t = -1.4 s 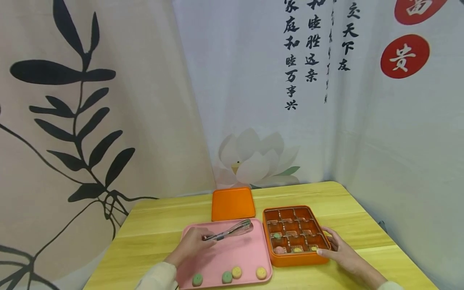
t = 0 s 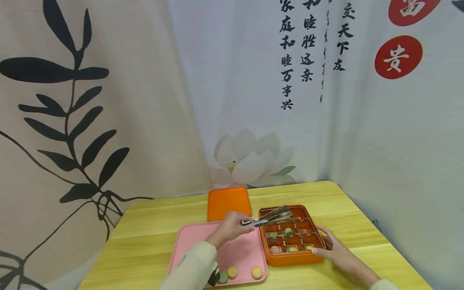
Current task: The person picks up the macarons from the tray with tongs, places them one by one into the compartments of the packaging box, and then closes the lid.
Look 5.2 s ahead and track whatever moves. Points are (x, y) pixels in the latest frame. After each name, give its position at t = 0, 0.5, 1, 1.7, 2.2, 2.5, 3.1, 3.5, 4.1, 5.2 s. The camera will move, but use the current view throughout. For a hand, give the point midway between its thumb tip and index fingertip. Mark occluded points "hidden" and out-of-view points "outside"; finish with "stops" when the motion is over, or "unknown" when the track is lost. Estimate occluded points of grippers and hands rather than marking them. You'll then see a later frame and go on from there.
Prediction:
metal tongs: (267, 218) (252, 215) (228, 215) (206, 230) (190, 242) (181, 252) (163, 272) (163, 273) (163, 276) (173, 261)
green macaron: (192, 280) (192, 280) (192, 280) (192, 280) (192, 280) (192, 280) (192, 280) (192, 280) (190, 273) (197, 252)
left hand: (251, 226) (236, 225) (213, 225) (191, 237) (175, 250) (166, 260) (146, 282) (146, 283) (148, 284) (158, 273)

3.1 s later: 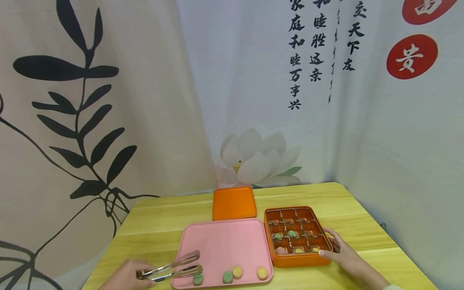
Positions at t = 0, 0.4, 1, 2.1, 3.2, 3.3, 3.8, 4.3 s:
metal tongs: (170, 270) (170, 271) (170, 273) (179, 260) (237, 224) (243, 222) (270, 216) (285, 216)
green macaron: (198, 279) (198, 279) (196, 272) (203, 251) (257, 220) (264, 217) (290, 212) (306, 214)
left hand: (153, 279) (152, 280) (154, 281) (164, 271) (222, 233) (228, 231) (252, 224) (268, 222)

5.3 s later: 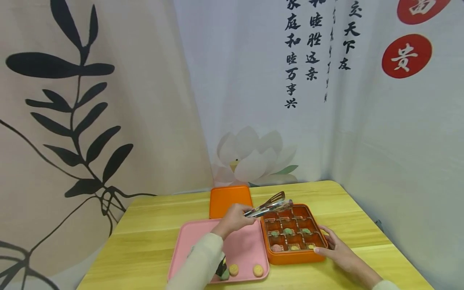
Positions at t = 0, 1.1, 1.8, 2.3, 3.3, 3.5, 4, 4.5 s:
metal tongs: (268, 208) (213, 228) (195, 255) (193, 268) (197, 266) (197, 264) (202, 253) (216, 233)
green macaron: (224, 275) (224, 275) (224, 275) (224, 275) (222, 265) (222, 262) (226, 250) (238, 230)
left hand: (252, 217) (199, 233) (179, 261) (177, 273) (180, 272) (181, 270) (186, 259) (200, 240)

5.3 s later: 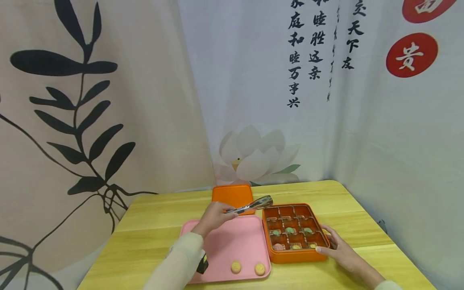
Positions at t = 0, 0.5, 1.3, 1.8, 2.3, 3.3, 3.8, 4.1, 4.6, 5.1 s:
metal tongs: (249, 207) (254, 207) (242, 206) (231, 214) (217, 231) (208, 261) (208, 264) (209, 264) (208, 262) (209, 257)
green macaron: (268, 202) (271, 219) stops
yellow macaron: (236, 267) (236, 267) (236, 267) (236, 267) (236, 267) (236, 267) (236, 267) (236, 265) (233, 261) (233, 255)
left hand: (233, 215) (239, 215) (226, 214) (215, 222) (202, 237) (191, 266) (192, 269) (192, 269) (191, 268) (193, 263)

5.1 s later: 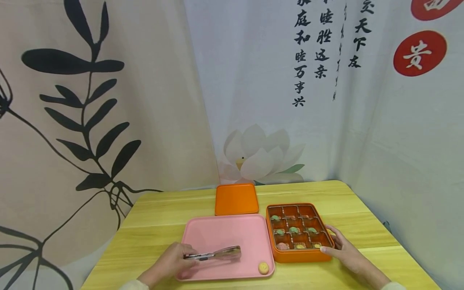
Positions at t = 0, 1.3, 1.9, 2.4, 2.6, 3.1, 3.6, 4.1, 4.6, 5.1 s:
metal tongs: (212, 255) (236, 225) (257, 214) (270, 208) (271, 207) (269, 206) (258, 204) (246, 208) (235, 229) (235, 248)
yellow macaron: (236, 254) (259, 222) (277, 210) (288, 204) (290, 204) (290, 218) stops
left hand: (196, 260) (221, 232) (241, 221) (254, 215) (255, 216) (253, 215) (242, 212) (229, 217) (218, 235) (216, 252)

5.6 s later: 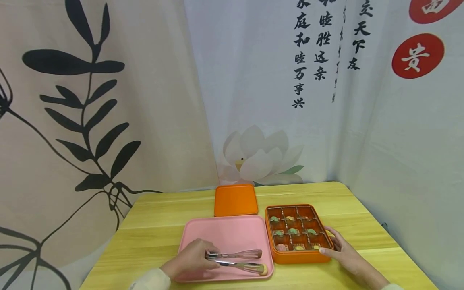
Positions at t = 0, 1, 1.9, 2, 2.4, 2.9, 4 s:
metal tongs: (234, 260) (236, 261) (233, 247) (233, 244) (239, 230) (257, 216) (285, 206)
yellow macaron: (262, 269) (261, 265) (257, 247) (257, 243) (262, 228) (278, 214) (304, 202)
left hand: (216, 262) (217, 265) (216, 251) (217, 249) (223, 237) (239, 224) (268, 215)

